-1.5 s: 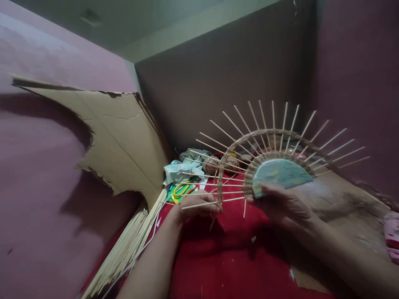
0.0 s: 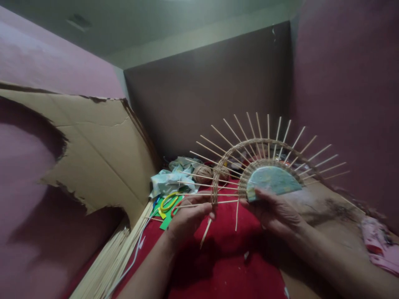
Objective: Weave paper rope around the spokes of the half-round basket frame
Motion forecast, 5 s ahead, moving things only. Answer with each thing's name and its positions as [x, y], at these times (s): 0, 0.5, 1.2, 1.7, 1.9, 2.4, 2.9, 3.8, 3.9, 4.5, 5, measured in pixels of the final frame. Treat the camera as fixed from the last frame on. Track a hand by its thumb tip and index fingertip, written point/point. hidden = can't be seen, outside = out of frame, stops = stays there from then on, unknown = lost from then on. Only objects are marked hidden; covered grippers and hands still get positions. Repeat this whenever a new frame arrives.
half-round basket frame with stick spokes: [267, 166] [269, 165] [266, 169] [258, 187] [251, 189] [256, 190] [238, 205] [252, 171] stops
tan paper rope strand: [212, 213] [211, 208] [212, 210] [209, 222] [207, 225] [204, 229] [175, 257] [204, 214] [205, 214] stops
left hand: [214, 208]/[218, 198] [211, 195]/[209, 201] [211, 195]/[208, 206] [207, 203]/[204, 214] [204, 204]/[200, 211] [203, 209]/[200, 217] [178, 247]/[176, 249] [205, 208]/[202, 203] [205, 209]/[202, 206] [211, 211]/[214, 219] [211, 208]/[207, 218]
right hand: [254, 190]/[257, 186] [252, 190]/[255, 186] [249, 194]/[253, 191] [232, 205]/[230, 207] [224, 220]/[220, 224] [224, 224]/[216, 222] [211, 244]/[210, 238] [215, 199]/[214, 183] [216, 197]/[215, 182] [218, 197]/[216, 182] [217, 200]/[214, 185]

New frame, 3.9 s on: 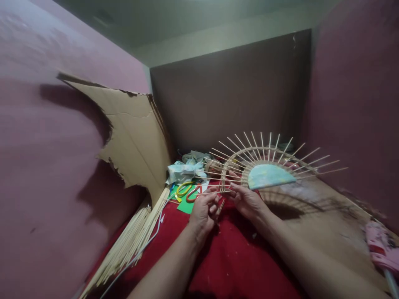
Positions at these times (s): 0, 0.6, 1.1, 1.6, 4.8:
half-round basket frame with stick spokes: [266, 164] [266, 165] [266, 165] [269, 165] [280, 132]
tan paper rope strand: [219, 198] [224, 196] [222, 198] [219, 199] [219, 187]
left hand: [219, 193]/[216, 191] [225, 195]/[227, 202] [225, 192]/[221, 201] [221, 196]/[218, 201] [199, 167]/[202, 166]
right hand: [230, 184]/[228, 172] [232, 184]/[230, 172] [231, 186]/[227, 174] [233, 184]/[231, 173] [252, 154]/[247, 136]

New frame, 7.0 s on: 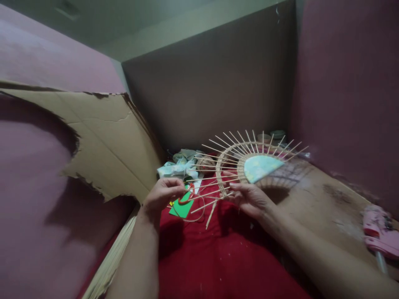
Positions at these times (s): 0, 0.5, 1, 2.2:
half-round basket frame with stick spokes: [251, 159] [251, 159] [251, 156] [259, 147]
tan paper rope strand: [197, 214] [201, 221] [217, 220] [225, 190]
left hand: [186, 189]/[182, 194] [196, 180]/[194, 184] [216, 180]/[218, 182] [214, 135]/[214, 136]
right hand: [230, 188]/[228, 180] [231, 188]/[229, 180] [240, 179]/[234, 163] [256, 167]/[247, 151]

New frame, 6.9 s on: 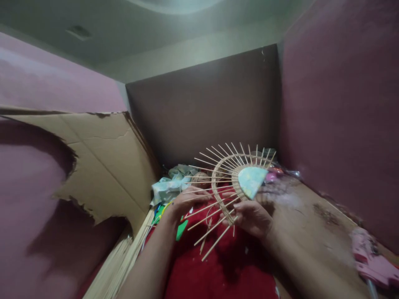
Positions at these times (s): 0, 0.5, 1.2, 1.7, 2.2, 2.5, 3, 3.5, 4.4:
half-round basket frame with stick spokes: [237, 177] [241, 177] [237, 177] [235, 178] [238, 177] [240, 176] [236, 178] [226, 187] [229, 185]
tan paper rope strand: [209, 213] [200, 196] [204, 195] [204, 195] [202, 193] [203, 191] [200, 193] [199, 186] [191, 192]
left hand: [211, 199]/[211, 202] [181, 197]/[183, 203] [198, 190]/[199, 194] [198, 188]/[198, 191] [189, 184]/[190, 187] [187, 184]/[189, 187] [191, 184]/[191, 186] [202, 185]/[203, 185] [176, 178]/[175, 180]
right hand: [235, 209]/[225, 198] [238, 206]/[226, 190] [238, 210]/[226, 196] [237, 214]/[223, 200] [235, 210]/[223, 194] [235, 208]/[223, 191] [235, 212]/[224, 199] [235, 225]/[218, 213] [233, 218]/[218, 205]

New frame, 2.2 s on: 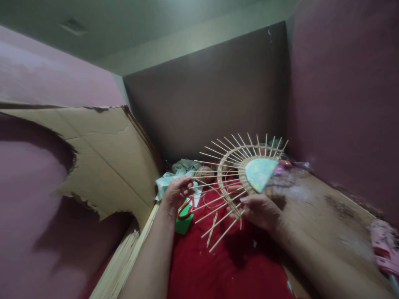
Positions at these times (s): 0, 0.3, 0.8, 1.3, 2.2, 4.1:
half-round basket frame with stick spokes: [244, 169] [246, 168] [241, 170] [232, 179] [235, 177] [231, 180]
tan paper rope strand: [206, 186] [207, 184] [204, 186] [203, 179] [194, 186] [198, 177]
left hand: [192, 178]/[194, 181] [190, 178]/[192, 181] [195, 178]/[194, 179] [206, 178]/[207, 178] [179, 172]/[178, 174] [199, 179]/[197, 171]
right hand: [242, 203]/[228, 187] [241, 201]/[228, 184] [242, 205]/[229, 192] [243, 218]/[224, 207] [239, 211]/[223, 198] [242, 219]/[221, 206]

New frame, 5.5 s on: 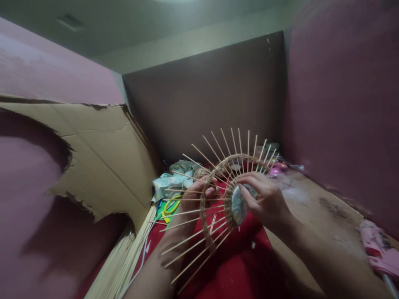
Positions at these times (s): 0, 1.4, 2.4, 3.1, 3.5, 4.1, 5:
half-round basket frame with stick spokes: [231, 196] [245, 216] [249, 218] [248, 219] [247, 220] [261, 219] [242, 219]
tan paper rope strand: [209, 180] [225, 183] [233, 171] [238, 184] [241, 187] [247, 194] [249, 187]
left hand: [210, 182]/[215, 181] [224, 166]/[227, 164] [230, 153]/[243, 145] [246, 188]/[245, 191] unknown
right hand: [240, 185]/[235, 185] [243, 186]/[244, 189] [246, 190]/[241, 190] [250, 189]/[239, 174] [260, 190]/[246, 185] [262, 190]/[252, 189] [298, 173]/[279, 162]

